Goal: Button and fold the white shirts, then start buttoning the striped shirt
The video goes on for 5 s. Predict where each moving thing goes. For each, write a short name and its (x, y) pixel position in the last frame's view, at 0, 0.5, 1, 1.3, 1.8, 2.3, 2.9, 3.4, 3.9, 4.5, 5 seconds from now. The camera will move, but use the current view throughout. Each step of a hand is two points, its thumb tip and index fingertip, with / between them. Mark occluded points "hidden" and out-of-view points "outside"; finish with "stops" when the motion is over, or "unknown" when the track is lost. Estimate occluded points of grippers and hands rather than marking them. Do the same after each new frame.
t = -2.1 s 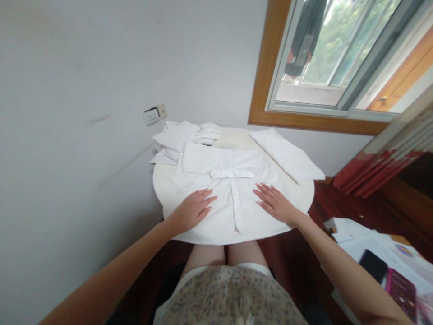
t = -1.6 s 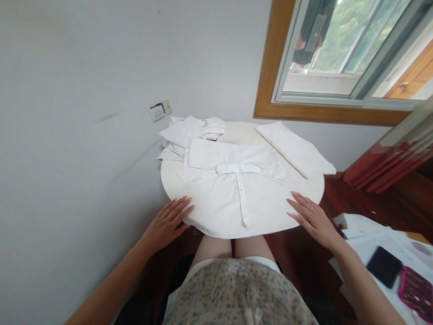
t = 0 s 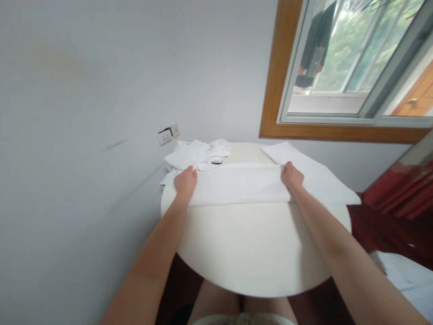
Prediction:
left hand: (194, 170)/(191, 170) (189, 168)/(187, 171) (224, 179)/(227, 174) (226, 180)/(223, 171) (218, 177)/(214, 168) (217, 177)/(213, 168) (233, 179)/(233, 175) (229, 187)/(228, 179) (224, 193)/(223, 184) (192, 187)/(182, 189) (194, 188)/(190, 190)
right hand: (286, 168)/(288, 168) (286, 171)/(287, 167) (247, 177)/(247, 170) (242, 181)/(244, 174) (267, 174)/(270, 169) (227, 189)/(229, 179) (234, 186)/(232, 179) (251, 183)/(252, 176) (281, 184)/(278, 182) (290, 186)/(296, 188) (291, 195)/(289, 194)

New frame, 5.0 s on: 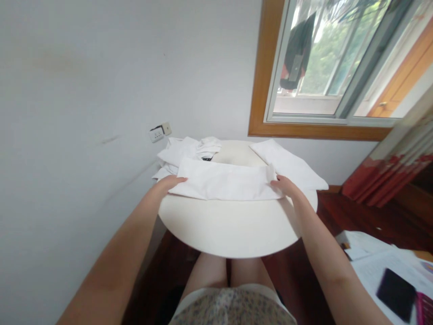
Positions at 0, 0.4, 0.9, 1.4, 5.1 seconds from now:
white button-up shirt: (227, 181) (230, 185) (268, 206) (317, 150) (287, 162)
white button-up shirt: (178, 152) (178, 152) (178, 152) (178, 152) (228, 157)
left hand: (185, 180)/(182, 182) (185, 182)/(182, 182) (210, 182)/(209, 187) (257, 130)/(255, 129) (262, 168)/(264, 167)
right hand: (271, 183)/(270, 183) (274, 185)/(272, 184) (323, 205)/(316, 201) (370, 148)/(373, 136) (246, 176)/(248, 165)

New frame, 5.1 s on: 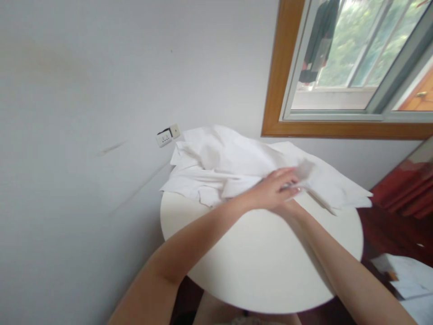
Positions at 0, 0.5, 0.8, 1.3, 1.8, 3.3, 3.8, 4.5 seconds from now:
white button-up shirt: (244, 165) (261, 180) (259, 182) (261, 185) (259, 183) (270, 159) hidden hidden
left hand: (295, 187)/(295, 184) (255, 192)/(258, 180) (252, 194)/(253, 185) (254, 192)/(257, 188) (266, 203)/(262, 184) unknown
right hand: (268, 191)/(269, 176) (286, 175)/(281, 178) (286, 179)/(285, 172) (264, 205)/(260, 196) (284, 181)/(283, 177) outside unknown

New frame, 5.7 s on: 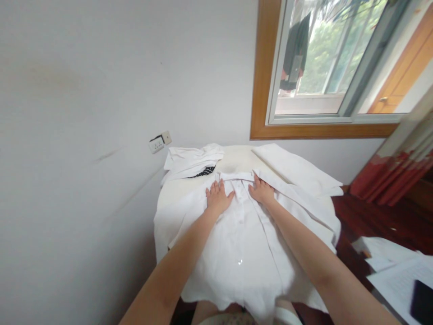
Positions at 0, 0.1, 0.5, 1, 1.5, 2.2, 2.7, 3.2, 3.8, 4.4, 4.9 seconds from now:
left hand: (233, 192)/(221, 181) (232, 201)/(221, 190) (219, 186)/(217, 177) (226, 180)/(229, 173) (231, 184)/(233, 176) (248, 192)/(248, 184) (244, 190)/(244, 182) (243, 189)/(244, 181) (230, 184)/(231, 177) (184, 204)/(183, 202) (157, 203)/(154, 210)
right hand: (250, 186)/(257, 177) (251, 192)/(256, 182) (256, 179)/(254, 176) (247, 183)/(242, 178) (247, 184)/(241, 179) (287, 191)/(286, 190) (298, 164)/(302, 166) (255, 182)/(251, 183) (253, 184)/(256, 177) (246, 185)/(243, 176) (228, 197)/(227, 189)

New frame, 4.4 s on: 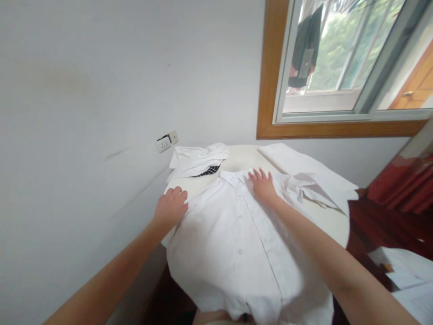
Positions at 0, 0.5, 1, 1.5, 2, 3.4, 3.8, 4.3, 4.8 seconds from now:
left hand: (187, 202)/(186, 200) (161, 200)/(158, 207) (183, 184)/(181, 180) (228, 195)/(224, 186) (228, 184)/(220, 176) (235, 183)/(234, 178) (236, 184)/(236, 182) stops
right hand: (251, 185)/(248, 176) (232, 196)/(231, 189) (231, 196)/(230, 188) (248, 189)/(249, 182) (248, 189)/(254, 180) (247, 181)/(245, 179) (244, 182)/(243, 178) (246, 178)/(242, 177) (244, 181)/(246, 177)

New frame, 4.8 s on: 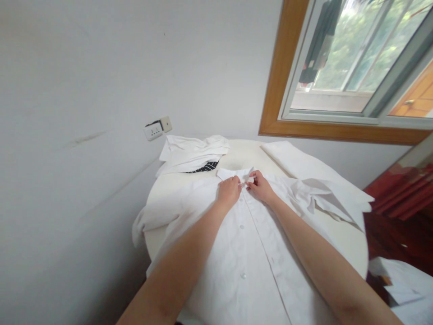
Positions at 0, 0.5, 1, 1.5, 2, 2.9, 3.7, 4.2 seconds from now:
right hand: (247, 183)/(249, 178) (250, 179)/(248, 173) (247, 181)/(252, 177) (245, 181)/(243, 181) (244, 185)/(242, 184) (243, 183)/(241, 183) stops

